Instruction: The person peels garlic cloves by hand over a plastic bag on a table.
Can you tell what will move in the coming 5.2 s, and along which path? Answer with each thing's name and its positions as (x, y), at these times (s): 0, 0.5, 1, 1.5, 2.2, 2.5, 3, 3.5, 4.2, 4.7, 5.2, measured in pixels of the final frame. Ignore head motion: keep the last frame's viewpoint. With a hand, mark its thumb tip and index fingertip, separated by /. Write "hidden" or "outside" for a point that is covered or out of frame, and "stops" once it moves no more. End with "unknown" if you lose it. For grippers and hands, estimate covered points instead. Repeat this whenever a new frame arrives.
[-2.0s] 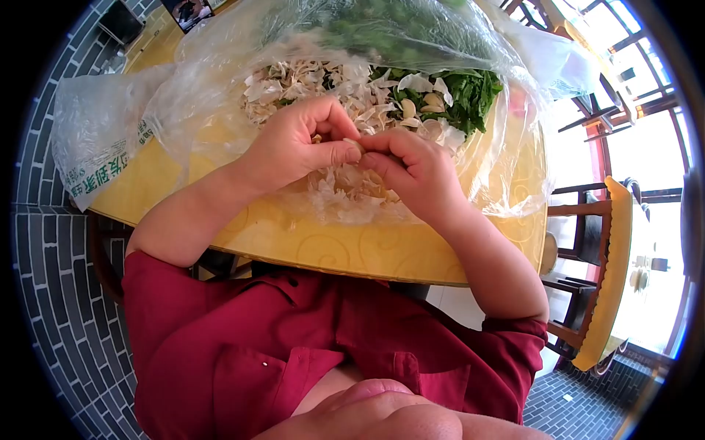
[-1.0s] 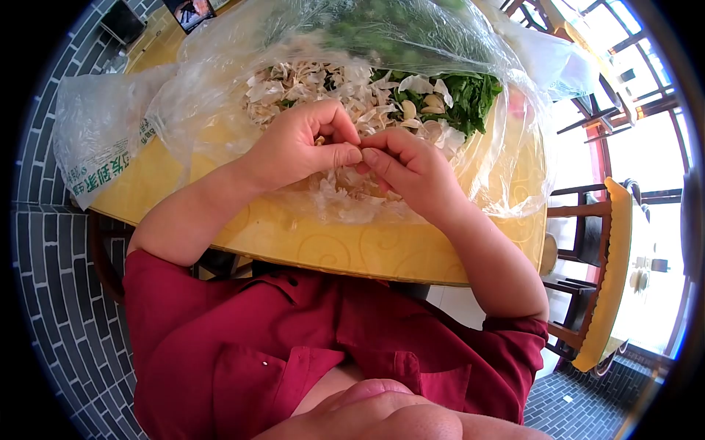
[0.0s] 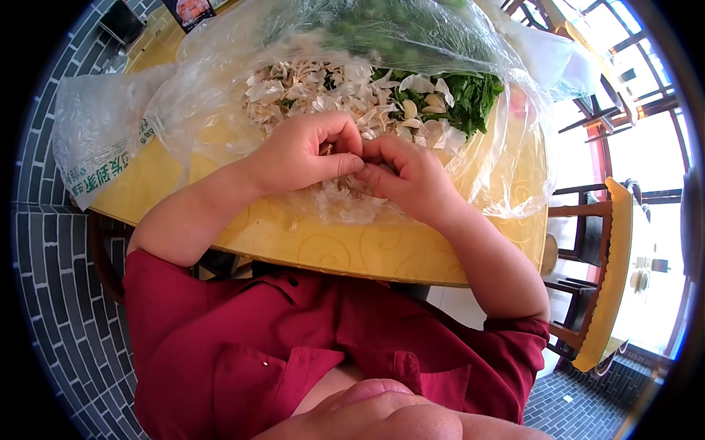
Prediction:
left hand: (356, 167)/(350, 155) (357, 168)/(351, 156) (351, 141)/(356, 140) (358, 150)/(357, 135) (354, 149)/(354, 134) (355, 145)/(356, 138) (356, 144)/(348, 138) (357, 148)/(358, 140) (356, 149)/(365, 135) (353, 148)/(361, 139) (350, 148)/(360, 140)
right hand: (362, 173)/(361, 160) (362, 175)/(362, 159) (364, 158)/(364, 150) (369, 153)/(367, 143) (369, 154)/(371, 145) (370, 155)/(370, 148) (363, 164)/(369, 149) (373, 147)/(372, 142) (370, 147)/(372, 151) (366, 149)/(367, 157) (371, 152)/(365, 153)

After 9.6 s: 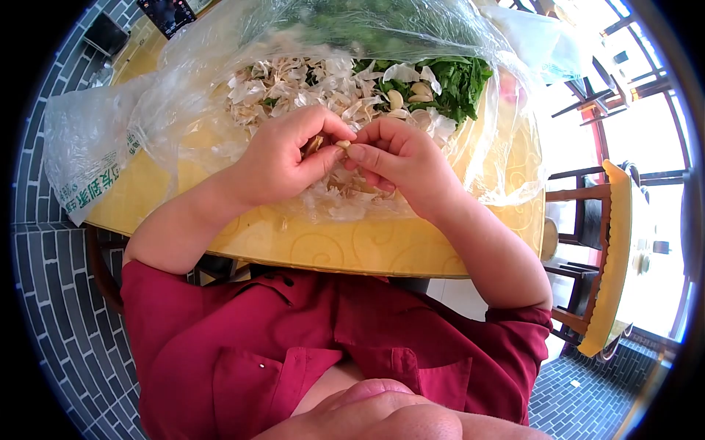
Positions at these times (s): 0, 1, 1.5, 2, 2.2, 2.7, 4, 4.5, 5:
left hand: (335, 151)/(342, 138) (332, 150)/(342, 139) (335, 150)/(344, 138) (336, 151)/(343, 139) (335, 151)/(343, 141) (337, 155)/(346, 142) (336, 151)/(346, 135) (335, 143)/(348, 125) (335, 137)/(349, 123)

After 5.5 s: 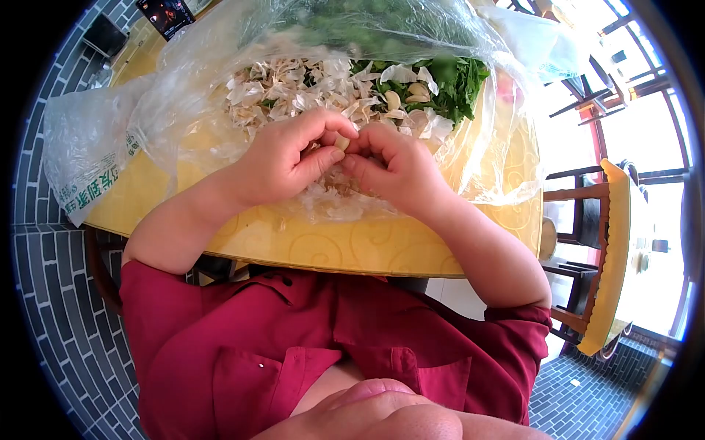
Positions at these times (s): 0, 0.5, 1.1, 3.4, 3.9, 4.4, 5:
left hand: (336, 151)/(347, 132) (337, 155)/(347, 137) (336, 158)/(346, 138) (336, 163)/(341, 151) (338, 162)/(341, 151) (336, 165)/(341, 152) (330, 155)/(336, 130)

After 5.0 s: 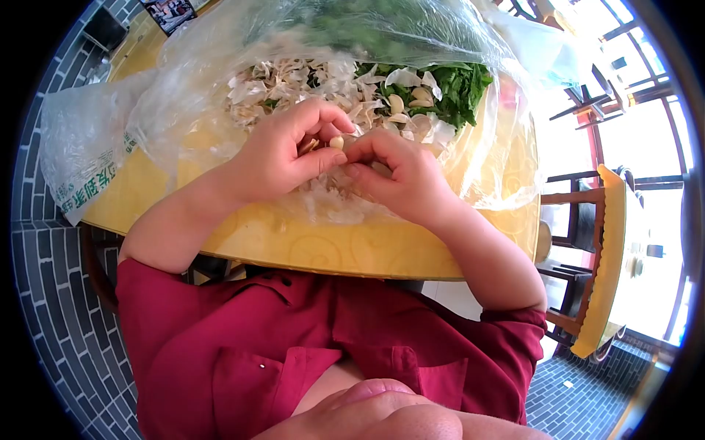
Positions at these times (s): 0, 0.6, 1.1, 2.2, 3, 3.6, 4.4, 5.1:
garlic clove: (336, 143) (344, 163) (344, 158) (344, 154) (347, 161) (351, 162) (332, 127) (362, 146)
left hand: (332, 157)/(340, 133) (344, 176)/(340, 146) (341, 171)/(343, 146) (328, 160)/(330, 150) (327, 169)/(325, 158) (324, 169)/(324, 161) (323, 136)/(353, 113) (323, 157)/(359, 117)
right hand: (350, 173)/(353, 157) (343, 172)/(347, 156) (351, 166)/(345, 152) (350, 158)/(348, 157) (353, 161)/(355, 152) (354, 161)/(356, 155) (370, 145)/(368, 131) (366, 152)/(373, 142)

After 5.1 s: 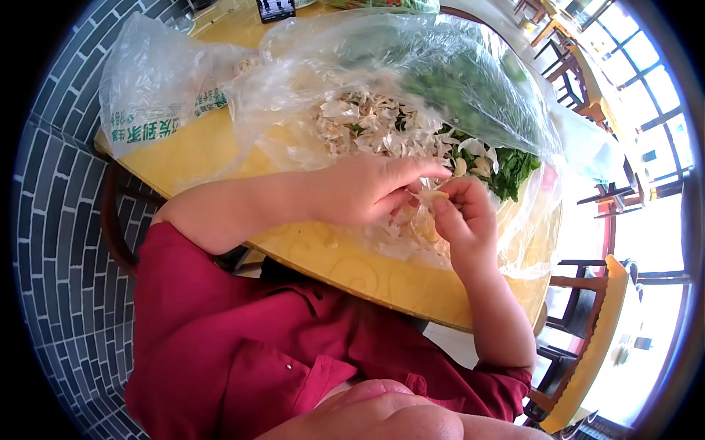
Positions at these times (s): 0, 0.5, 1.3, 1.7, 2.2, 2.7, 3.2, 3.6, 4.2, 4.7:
left hand: (399, 195)/(441, 172) (413, 202)/(420, 187) (402, 176)/(414, 168) (415, 204)/(424, 184) (423, 195)/(422, 179) (418, 195)/(420, 191) (416, 194)/(419, 191) (417, 198)/(418, 194) (413, 197)/(417, 194) (407, 197)/(414, 196)
right hand: (435, 202)/(441, 195) (435, 205)/(442, 199) (434, 209)/(437, 193) (425, 208)/(427, 195) (424, 212)/(422, 185) (425, 210)/(428, 186) (430, 203)/(433, 182) (435, 211)/(434, 183) (432, 207)/(431, 185) (425, 201)/(427, 193)

